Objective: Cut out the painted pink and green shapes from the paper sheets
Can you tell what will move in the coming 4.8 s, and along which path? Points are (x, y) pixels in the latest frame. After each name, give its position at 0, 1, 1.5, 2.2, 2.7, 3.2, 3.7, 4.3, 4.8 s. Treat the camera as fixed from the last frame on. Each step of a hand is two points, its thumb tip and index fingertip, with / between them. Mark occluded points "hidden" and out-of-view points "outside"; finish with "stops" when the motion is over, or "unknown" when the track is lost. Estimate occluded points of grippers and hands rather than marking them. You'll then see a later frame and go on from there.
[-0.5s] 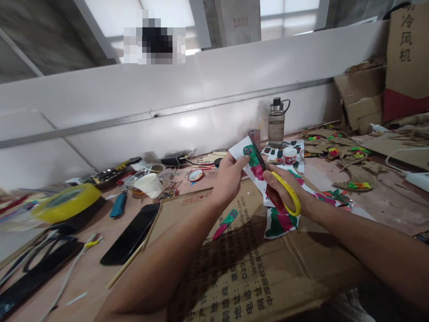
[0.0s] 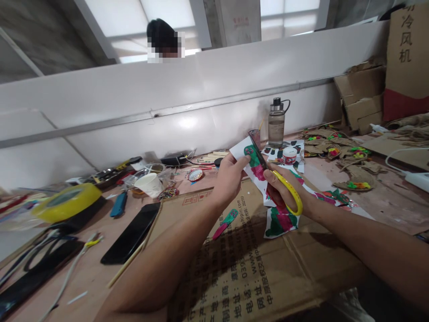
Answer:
white paper piece with painted pink and green shape: (252, 160) (248, 161) (243, 159) (243, 160) (240, 164) (238, 166) (237, 166) (234, 166) (241, 156)
left hand: (255, 157)/(252, 154) (251, 154)/(247, 153) (248, 152)/(244, 152) (252, 153)/(248, 158) (253, 156)/(248, 162) (251, 159)/(247, 164) (251, 161)/(245, 165) (247, 166)/(241, 167) (223, 139)/(243, 156)
right hand: (261, 169)/(265, 181) (260, 168)/(267, 181) (258, 170)/(263, 181) (255, 171)/(263, 183) (253, 174)/(259, 181) (254, 175)/(258, 181) (253, 176)/(262, 186) (252, 176)/(263, 187) (258, 163)/(267, 177)

